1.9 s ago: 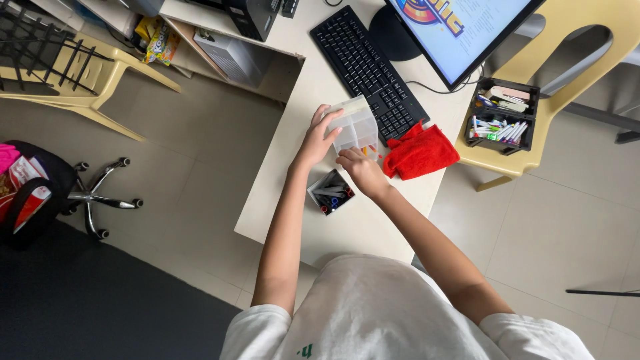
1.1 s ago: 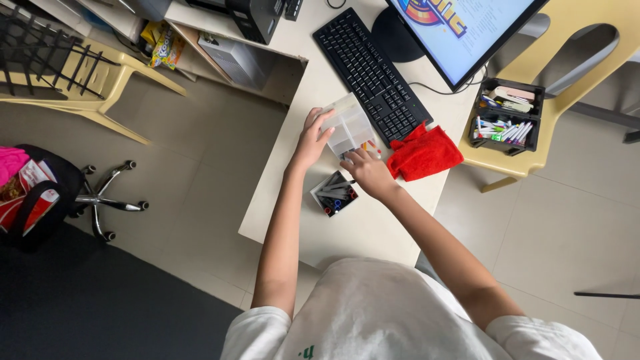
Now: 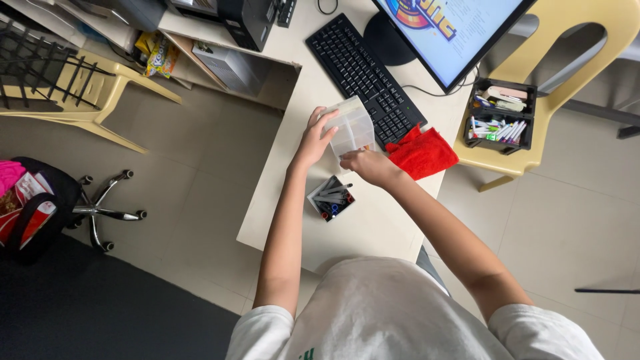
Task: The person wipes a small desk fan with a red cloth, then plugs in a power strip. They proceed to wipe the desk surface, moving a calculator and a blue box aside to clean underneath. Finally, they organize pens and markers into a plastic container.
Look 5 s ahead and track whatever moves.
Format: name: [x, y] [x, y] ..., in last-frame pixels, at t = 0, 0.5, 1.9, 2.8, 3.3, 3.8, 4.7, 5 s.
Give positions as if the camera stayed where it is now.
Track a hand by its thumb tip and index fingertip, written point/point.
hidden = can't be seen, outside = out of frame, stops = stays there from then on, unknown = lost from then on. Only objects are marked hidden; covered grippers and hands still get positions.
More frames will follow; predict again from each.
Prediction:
bunch of blue-capped pens: hidden hidden [325, 180] [332, 192] [336, 198] stops
orange pencil and red pen bunch: [365, 152] [365, 152] [365, 152] [365, 152] [364, 156] [355, 184] [330, 195] [330, 195]
right hand: [354, 164]/[346, 165] [351, 163]/[346, 164] [334, 200]/[329, 194] [331, 188]/[321, 172] [364, 171]/[357, 160] [356, 185]/[350, 175] [327, 198]/[322, 189] [315, 209]/[313, 198]

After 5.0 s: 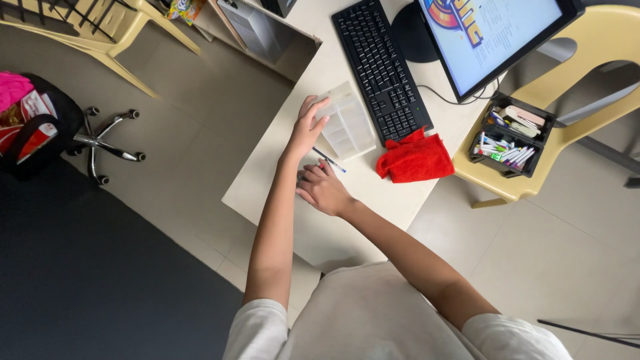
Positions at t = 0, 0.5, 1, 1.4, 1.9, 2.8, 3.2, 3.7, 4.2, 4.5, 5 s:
translucent plastic pen organizer: [345, 122] [339, 121] [335, 122] [334, 123] [339, 126] [364, 146] [378, 196] [376, 220] stops
red cloth: [416, 158] [416, 158] [416, 158] [416, 158] [416, 158] [403, 175] [396, 244] [375, 294] [381, 329] [386, 307] [390, 315]
blue-capped ballpoint pen: [329, 160] [329, 160] [326, 154] [341, 163] [310, 180] hidden hidden hidden hidden hidden hidden
left hand: [327, 119]/[329, 101] [319, 116]/[322, 98] [310, 116]/[312, 97] [309, 116]/[311, 97] [315, 117]/[318, 98] [349, 149]/[357, 118] [365, 193]/[383, 165] [373, 285]/[392, 273] [398, 311]/[403, 308] [402, 268]/[406, 263] [390, 217]/[404, 194]
right hand: [298, 192]/[299, 181] [350, 160]/[348, 160] [349, 175]/[351, 173] [367, 169]/[370, 169] [328, 184]/[332, 180] [380, 192]/[383, 191] [424, 245]/[418, 240] [387, 286]/[392, 286] [369, 329]/[375, 316] [404, 335]/[390, 314] [410, 327]/[417, 307]

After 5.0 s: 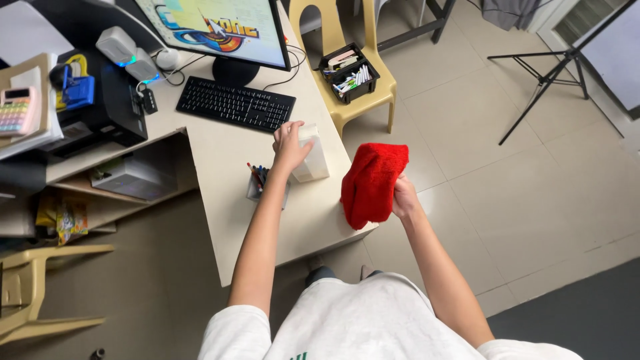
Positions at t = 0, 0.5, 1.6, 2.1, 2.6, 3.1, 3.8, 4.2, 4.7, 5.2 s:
translucent plastic pen organizer: [309, 155] [311, 155] [256, 152] [271, 156] [275, 159] [262, 168] [264, 183] [268, 191] [287, 172] [260, 160]
red cloth: [372, 182] [356, 173] [307, 144] [309, 135] [313, 141] [298, 159] [299, 164] [296, 169] [308, 168] [269, 163]
left hand: [313, 144]/[303, 123] [299, 160]/[292, 136] [242, 168]/[231, 142] [230, 155]/[240, 135] [231, 156]/[244, 139] [225, 154]/[238, 148] [239, 154]/[257, 153] [250, 156]/[270, 160] [259, 159]/[277, 162] [230, 141]/[250, 135]
right hand: [386, 171]/[378, 160] [353, 171]/[346, 170] [307, 132]/[305, 127] [297, 119]/[300, 113] [306, 129]/[307, 121] [289, 186]/[293, 158] [297, 181]/[298, 158] [298, 177]/[295, 158] [304, 160]/[309, 142] [259, 186]/[271, 152]

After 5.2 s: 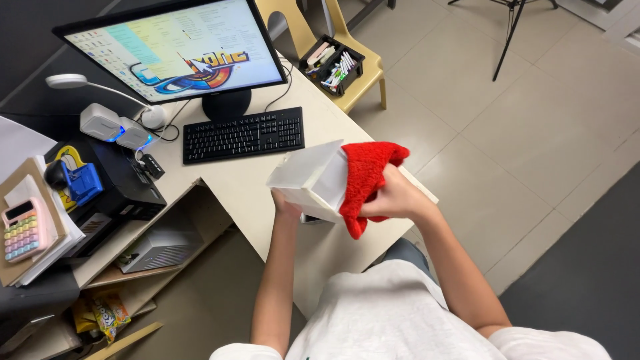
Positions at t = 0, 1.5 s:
translucent plastic pen organizer: [312, 181] [325, 175]
red cloth: [366, 178] [361, 142]
left hand: [274, 174]/[290, 160] [341, 201]/[297, 156]
right hand: [358, 207]/[351, 166] [355, 121]/[347, 119]

